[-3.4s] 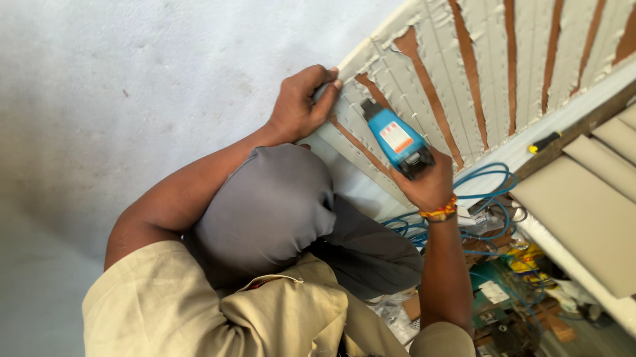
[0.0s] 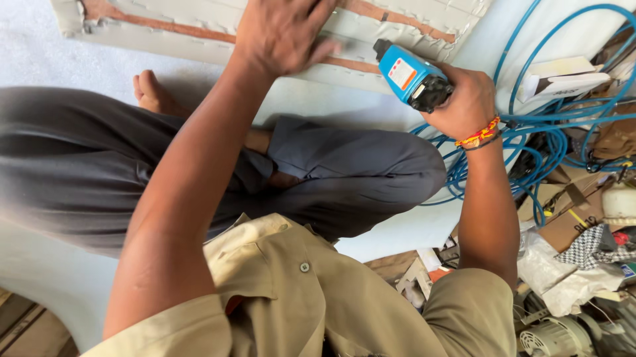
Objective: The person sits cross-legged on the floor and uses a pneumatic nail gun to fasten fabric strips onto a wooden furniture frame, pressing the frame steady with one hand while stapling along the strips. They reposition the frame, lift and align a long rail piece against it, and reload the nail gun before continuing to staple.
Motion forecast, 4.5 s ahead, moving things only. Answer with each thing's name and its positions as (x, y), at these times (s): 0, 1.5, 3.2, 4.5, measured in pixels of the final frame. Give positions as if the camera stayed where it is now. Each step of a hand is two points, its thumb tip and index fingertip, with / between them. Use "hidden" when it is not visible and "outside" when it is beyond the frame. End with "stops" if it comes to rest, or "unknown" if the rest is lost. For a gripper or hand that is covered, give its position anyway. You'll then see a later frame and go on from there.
blue pneumatic staple gun: (415, 79) (410, 70) (380, 50) (359, 43)
left hand: (336, 47)/outside (310, 61)/(333, 28) (257, 7)/outside (232, 25)/outside
right hand: (418, 94)/(427, 66) (413, 87)/(422, 62) (384, 79)/(394, 69) (362, 75)/(370, 50)

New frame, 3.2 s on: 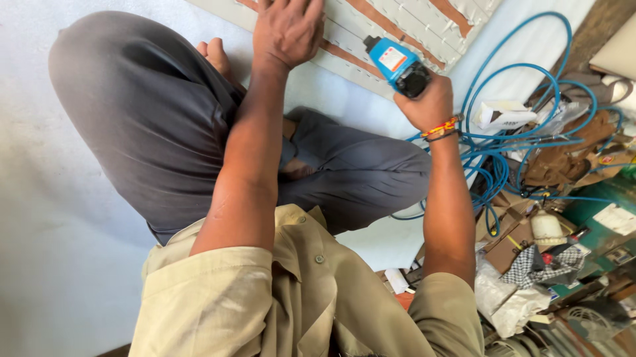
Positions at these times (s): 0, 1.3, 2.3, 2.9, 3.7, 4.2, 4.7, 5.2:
blue pneumatic staple gun: (399, 67) (384, 61) (333, 25) (334, 25) (301, 6) (296, 1) (367, 39) (456, 110)
left hand: (310, 21)/outside (278, 35)/outside (231, 34)/outside (226, 30)/outside (228, 24)/outside (233, 28)/outside (225, 20)/outside (213, 17)/outside
right hand: (400, 89)/(407, 83) (388, 82)/(396, 64) (352, 62)/(360, 30) (353, 58)/(359, 28) (329, 44)/(335, 24) (324, 42)/(331, 11) (382, 73)/(396, 36) (444, 130)/(460, 113)

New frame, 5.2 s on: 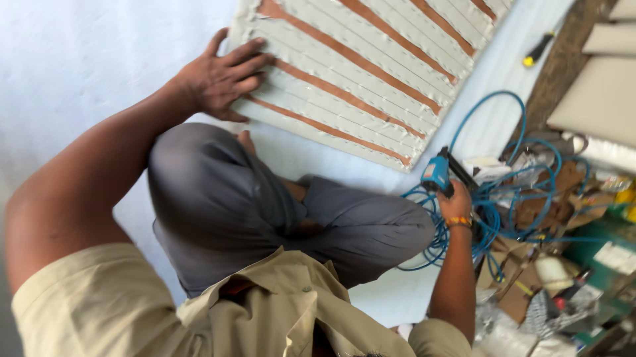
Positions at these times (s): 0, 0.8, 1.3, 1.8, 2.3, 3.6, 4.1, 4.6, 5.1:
large wooden panel with beige upholstered strips: (383, 55) (383, 55) (399, 3) stops
long beige upholstered rail: hidden outside outside outside outside (292, 141) (296, 119) (310, 67) (308, 30)
left hand: (242, 119)/(256, 76) (198, 51)/(182, 27) (213, 90)/(206, 73) outside outside (217, 68)/(296, 92) (220, 80)/(308, 97) (275, 84)/(308, 106) (322, 116)/(306, 111)
right hand: (435, 190)/(447, 176) (421, 170)/(428, 162) (386, 162)/(400, 148) (373, 171)/(382, 165) (351, 177)/(356, 170) (345, 159)/(350, 153) (345, 159)/(350, 154) (343, 161)/(347, 156) (344, 156)/(345, 151)

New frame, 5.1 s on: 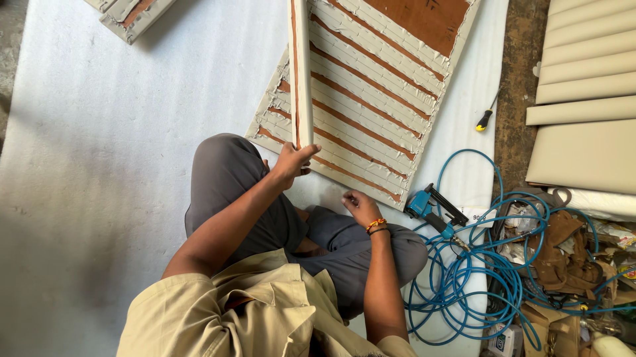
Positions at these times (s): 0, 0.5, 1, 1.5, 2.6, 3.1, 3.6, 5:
long beige upholstered rail: (300, 69) (358, 112) (383, 123) (392, 120) (413, 135) (420, 136) (425, 140) (381, 176)
left hand: (319, 148)/(309, 154) (332, 213)/(309, 181) (335, 224)/(310, 184) (332, 219)/(312, 181) (317, 228)/(305, 191) (318, 224)/(306, 189) (318, 219)/(307, 186) (278, 125)/(274, 112)
right hand: (343, 199)/(345, 196) (345, 159)/(346, 145) (357, 170)/(359, 157) (365, 169)/(366, 154) (366, 175)/(363, 172) (367, 180)/(356, 173) (367, 187)/(355, 166) (454, 222)/(451, 208)

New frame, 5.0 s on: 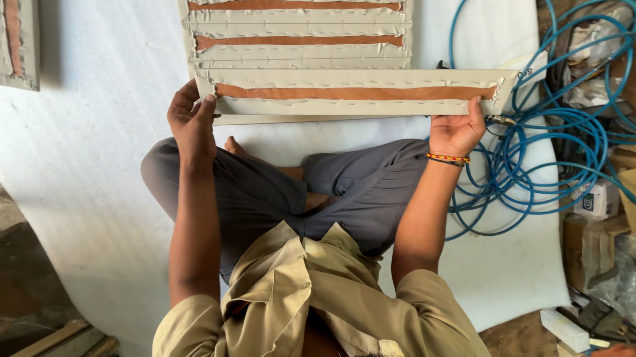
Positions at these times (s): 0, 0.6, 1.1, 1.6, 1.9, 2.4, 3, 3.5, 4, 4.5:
long beige upholstered rail: (353, 93) (322, 85) (187, 74) (377, 71) (325, 118) (301, 137) (290, 138) (293, 141) (291, 146) (292, 146)
left hand: (211, 96)/(201, 81) (179, 83)/(146, 71) (62, 53)/(67, 38) (384, 58)/(373, 54) (366, 140)/(371, 87) (332, 138)/(346, 119) (311, 139)/(324, 120) (341, 150)/(357, 122) (346, 143)/(366, 126) (345, 146)/(366, 124)
right hand: (479, 99)/(472, 81) (459, 102)/(454, 81) (358, 145)/(350, 137) (581, 103)/(581, 56) (448, 102)/(461, 88) (409, 133)/(416, 125) (396, 132)/(401, 119) (397, 135)/(403, 121) (398, 143)/(403, 130) (401, 137)/(402, 128)

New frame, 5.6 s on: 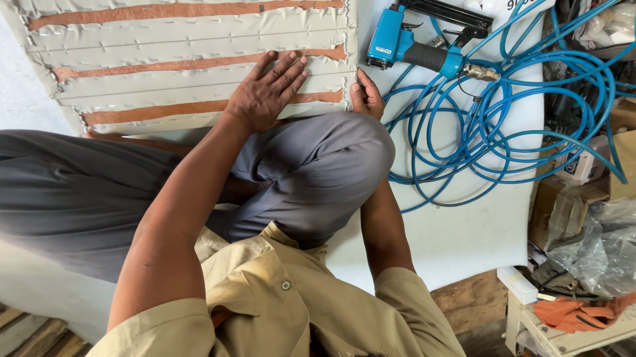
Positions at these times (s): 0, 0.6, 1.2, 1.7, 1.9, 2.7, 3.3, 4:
blue pneumatic staple gun: (419, 42) (419, 42) (419, 42) (419, 42) (413, 36) (381, 85) (377, 86) (361, 87)
left hand: (285, 114)/(304, 71) (288, 128)/(312, 75) (285, 128)/(311, 77) (286, 121)/(313, 74) (288, 127)/(314, 75) (293, 122)/(321, 72) (294, 115)/(322, 71) (295, 122)/(322, 72)
right hand: (354, 86)/(357, 71) (353, 92)/(356, 80) (353, 102)/(363, 82) (382, 92)/(381, 74) (401, 73)/(417, 39) (398, 95)/(395, 71) (395, 98)/(392, 74) (381, 99)/(380, 74)

